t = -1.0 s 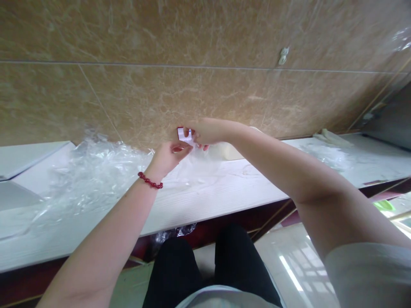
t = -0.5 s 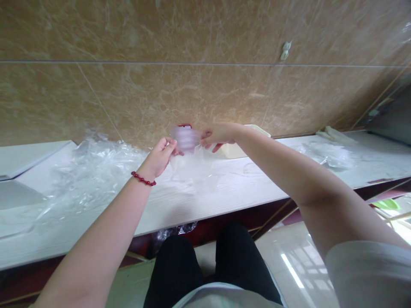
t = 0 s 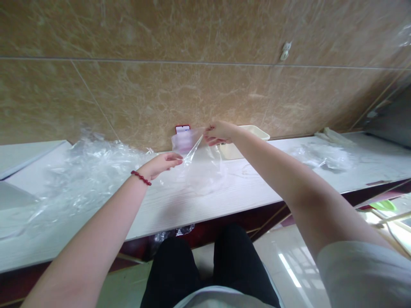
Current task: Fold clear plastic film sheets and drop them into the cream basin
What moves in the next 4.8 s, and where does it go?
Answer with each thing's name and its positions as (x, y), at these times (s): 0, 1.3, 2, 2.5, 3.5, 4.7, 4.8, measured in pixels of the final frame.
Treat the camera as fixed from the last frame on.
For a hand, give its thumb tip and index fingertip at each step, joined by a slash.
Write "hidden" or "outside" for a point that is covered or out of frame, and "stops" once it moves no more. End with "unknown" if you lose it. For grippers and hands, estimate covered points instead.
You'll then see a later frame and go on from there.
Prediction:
clear plastic film sheet: (196, 167) (189, 174) (187, 175) (190, 175) (190, 177) (181, 179) (181, 179)
left hand: (183, 161)/(182, 158) (181, 189)/(182, 189) (179, 166)/(176, 165) (184, 166)/(177, 161) (183, 169)/(184, 164) (167, 176)/(164, 178) (167, 175)/(165, 178)
right hand: (203, 136)/(204, 135) (206, 183)/(204, 182) (198, 180)/(195, 178) (186, 179)/(184, 173) (188, 171)/(188, 164) (181, 190)/(177, 183) (181, 190)/(178, 181)

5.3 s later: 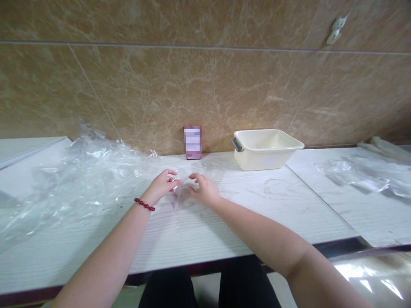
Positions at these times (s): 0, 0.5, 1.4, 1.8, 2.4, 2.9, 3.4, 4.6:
clear plastic film sheet: (186, 191) (190, 190) (191, 190) (192, 190) (197, 189) (198, 186) (203, 184) (201, 188)
left hand: (182, 181)/(177, 176) (182, 181)/(182, 181) (185, 201)/(186, 191) unknown
right hand: (190, 188)/(188, 178) (198, 185)/(191, 187) (194, 194)/(192, 187) (199, 191)/(198, 184) (223, 170)/(226, 170) (222, 169)/(223, 164) (221, 168)/(220, 161) (211, 171)/(209, 167)

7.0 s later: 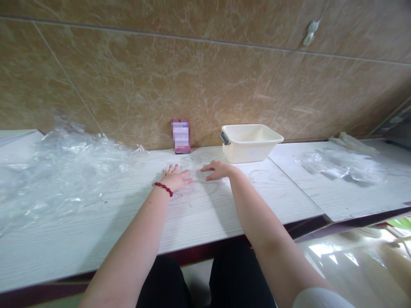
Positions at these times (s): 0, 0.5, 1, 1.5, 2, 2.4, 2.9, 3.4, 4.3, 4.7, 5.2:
clear plastic film sheet: (189, 182) (186, 180) (185, 184) (187, 188) (183, 197) (183, 201) (180, 188) (183, 187) (181, 187) (182, 185) (185, 185)
left hand: (195, 179)/(189, 170) (168, 164)/(170, 159) (172, 218)/(176, 207) (174, 210)/(176, 210) (167, 240)/(174, 214) (166, 230)/(172, 227) (172, 184)/(170, 188) (171, 181)/(168, 184) unknown
right hand: (206, 180)/(202, 170) (206, 165)/(204, 162) (205, 171)/(202, 170) (213, 230)/(207, 201) (206, 210)/(192, 201) (210, 219)/(196, 215) (197, 181)/(198, 182) (198, 178)/(199, 176) (198, 178)/(200, 169) stops

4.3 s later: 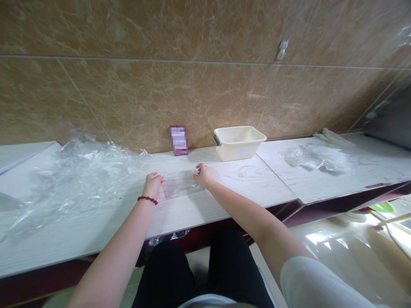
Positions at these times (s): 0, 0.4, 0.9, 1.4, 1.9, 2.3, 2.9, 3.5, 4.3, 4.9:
clear plastic film sheet: (181, 184) (182, 182) (185, 182) (184, 183) (184, 182) (182, 183) (185, 183) (182, 183) (186, 184) (186, 173)
right hand: (195, 176)/(196, 168) (194, 177)/(196, 169) (196, 176)/(197, 168) (180, 184)/(179, 175) (189, 181)/(193, 171) (191, 181)/(195, 169) (202, 194)/(201, 193) (200, 194)/(198, 191) (200, 189)/(199, 189) (207, 152)/(195, 161)

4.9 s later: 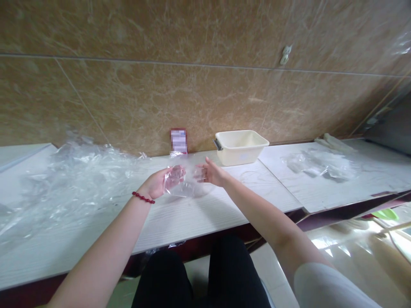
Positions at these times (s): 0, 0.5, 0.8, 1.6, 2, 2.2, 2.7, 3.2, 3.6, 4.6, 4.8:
clear plastic film sheet: (186, 178) (181, 180) (182, 177) (185, 176) (186, 173) (183, 169) (183, 169) (183, 170) (186, 173) stops
left hand: (174, 169)/(182, 166) (172, 173)/(178, 170) (175, 175)/(178, 168) (175, 174)/(176, 166) (174, 176)/(176, 167) (172, 174)/(172, 165) (173, 173)/(173, 165) (175, 176)/(176, 165) (179, 178)/(180, 169) stops
right hand: (209, 156)/(196, 165) (191, 173)/(189, 174) (193, 172)/(190, 170) (198, 171)/(196, 171) (196, 165)/(199, 162) (195, 163)/(196, 167) (193, 164)/(193, 172) (193, 170)/(194, 169) (193, 169)/(194, 169) (195, 169)/(192, 166) (195, 170)/(192, 165)

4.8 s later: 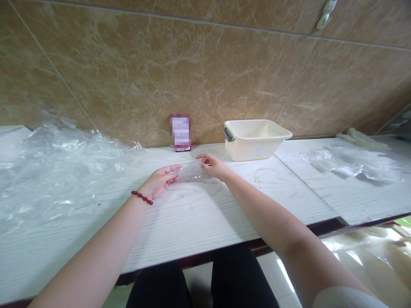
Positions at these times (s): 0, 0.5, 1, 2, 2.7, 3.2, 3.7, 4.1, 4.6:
clear plastic film sheet: (189, 171) (188, 174) (186, 176) (188, 176) (187, 174) (184, 166) (185, 164) (186, 168) (185, 170)
left hand: (178, 175)/(181, 166) (180, 178)/(182, 168) (180, 180)/(179, 170) (181, 182)/(183, 172) (176, 174)/(176, 166) (174, 169)/(169, 158) (178, 168)/(171, 156) (170, 163)/(174, 157) (183, 172)/(184, 166)
right hand: (199, 165)/(196, 160) (199, 169)/(195, 167) (204, 168)/(199, 169) (178, 187)/(177, 174) (197, 171)/(203, 163) (187, 170)/(182, 177) (190, 165)/(189, 169) (192, 165)/(194, 168) (192, 167)/(192, 166)

